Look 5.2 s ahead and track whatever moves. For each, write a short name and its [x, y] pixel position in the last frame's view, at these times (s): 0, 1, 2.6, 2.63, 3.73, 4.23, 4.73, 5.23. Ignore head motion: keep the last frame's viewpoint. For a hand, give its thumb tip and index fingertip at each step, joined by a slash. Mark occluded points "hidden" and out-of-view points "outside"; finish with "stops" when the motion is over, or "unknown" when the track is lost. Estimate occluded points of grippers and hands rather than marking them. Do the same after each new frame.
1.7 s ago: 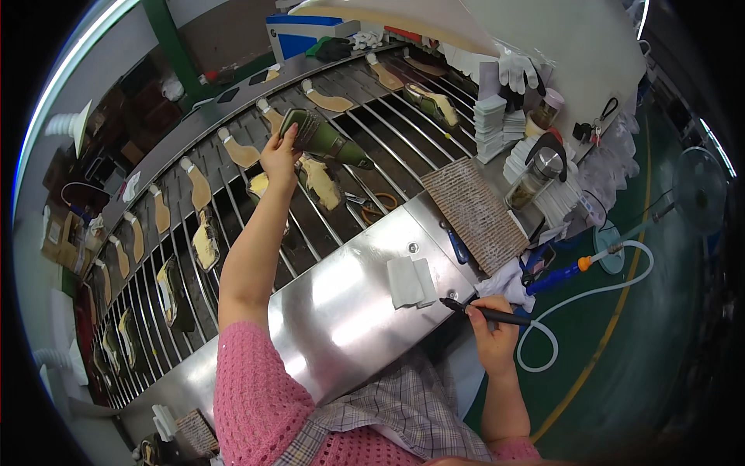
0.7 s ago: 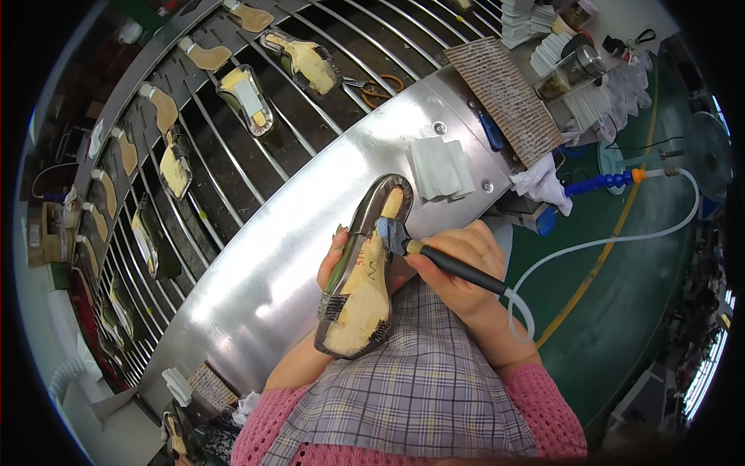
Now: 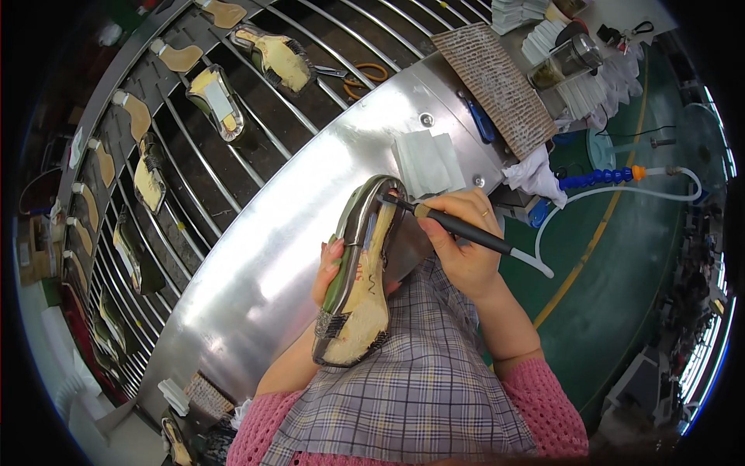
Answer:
green and silver shoe on a last: [360, 273] [371, 268] [396, 252] [398, 251] [413, 245] [419, 238] [420, 232] [413, 228]
black glue brush with hose: [448, 223] [453, 248] [482, 307] [481, 308] [485, 317] [480, 343] [488, 323] [506, 303]
left hand: [396, 280]/[339, 260] [403, 274]/[354, 259] [425, 252]/[377, 217] [426, 251]/[378, 213] [428, 237]/[394, 187] [434, 225]/[397, 178] [432, 220]/[396, 172] [437, 217]/[392, 157]
right hand: [418, 221]/[431, 204] [420, 265]/[428, 250] [442, 316]/[468, 285] [440, 315]/[470, 285] [455, 319]/[476, 294] [451, 332]/[471, 317] [454, 323]/[473, 307] [472, 309]/[491, 288]

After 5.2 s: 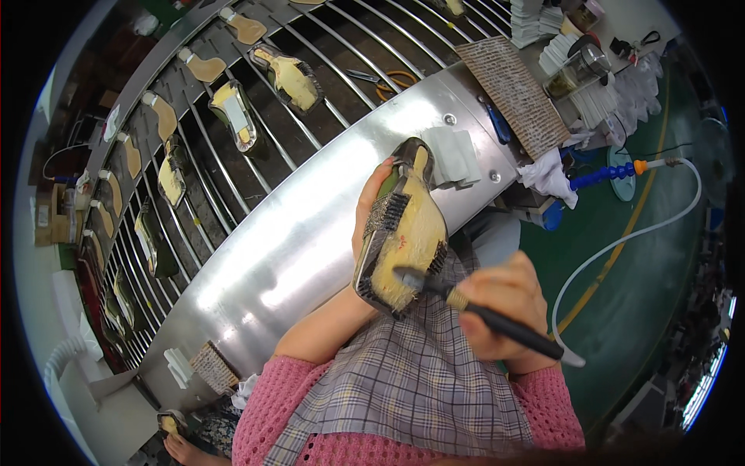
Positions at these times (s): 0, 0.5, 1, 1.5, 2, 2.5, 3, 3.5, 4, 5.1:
green and silver shoe on a last: [400, 231] [382, 221] [400, 206] [431, 239] [435, 242] [440, 237] [446, 231] [450, 203] [449, 205] [455, 197]
black glue brush with hose: [480, 312] [494, 340] [545, 249] [537, 278] [550, 265] [559, 251] [558, 254] [518, 289] [525, 268] [526, 294]
left hand: [426, 222]/[383, 161] [436, 218]/[373, 154] [349, 182]/[400, 179] [403, 259]/[423, 228] [412, 264]/[431, 229] [424, 255]/[436, 226] [436, 246]/[445, 223] [432, 183]/[448, 181] [421, 168]/[445, 180] [422, 149]/[453, 166]
right hand: [445, 315]/[461, 293] [461, 338]/[474, 317] [511, 250]/[529, 232] [494, 287]/[527, 254] [514, 267]/[535, 240] [514, 266]/[537, 235] [523, 268]/[540, 237] [489, 279]/[513, 261] [491, 268]/[517, 243] [492, 301]/[508, 276]

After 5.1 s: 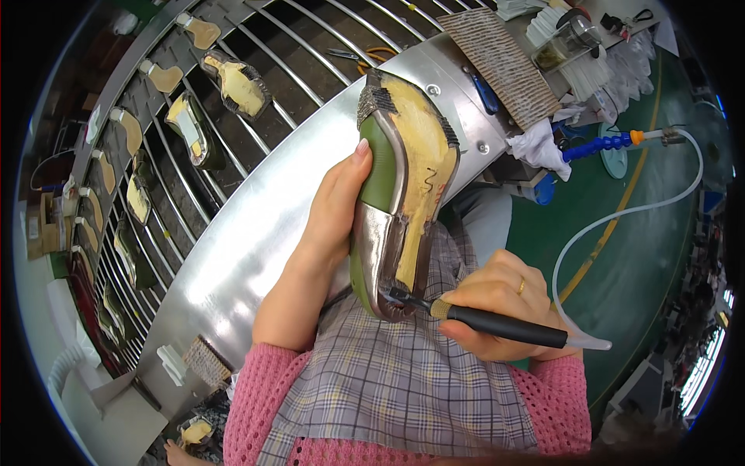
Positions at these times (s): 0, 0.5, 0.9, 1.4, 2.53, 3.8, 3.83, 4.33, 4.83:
green and silver shoe on a last: [403, 192] [424, 220] [423, 231] [420, 211] [421, 200] [384, 153] [390, 152] [426, 151] [424, 151]
black glue brush with hose: [477, 319] [480, 271] [502, 227] [556, 237] [559, 191] [555, 125] [553, 129] [536, 149] [541, 168]
white rectangular strip: hidden hidden hidden hidden hidden [501, 132] [496, 146] [466, 156] [445, 156]
left hand: [356, 140]/[402, 155] [406, 164]/[438, 169] [416, 174]/[452, 182] [394, 154]/[428, 156] [387, 156]/[419, 160] [331, 120]/[379, 113] [338, 117]/[388, 112] [371, 112]/[422, 111] [377, 108]/[417, 106]
right hand: [436, 325]/[454, 298] [449, 301]/[450, 283] [479, 245]/[474, 230] [521, 243]/[528, 224] [523, 199]/[533, 182] [560, 108]/[539, 114] [561, 114]/[537, 120] [525, 142]/[511, 147] [498, 172]/[515, 158]

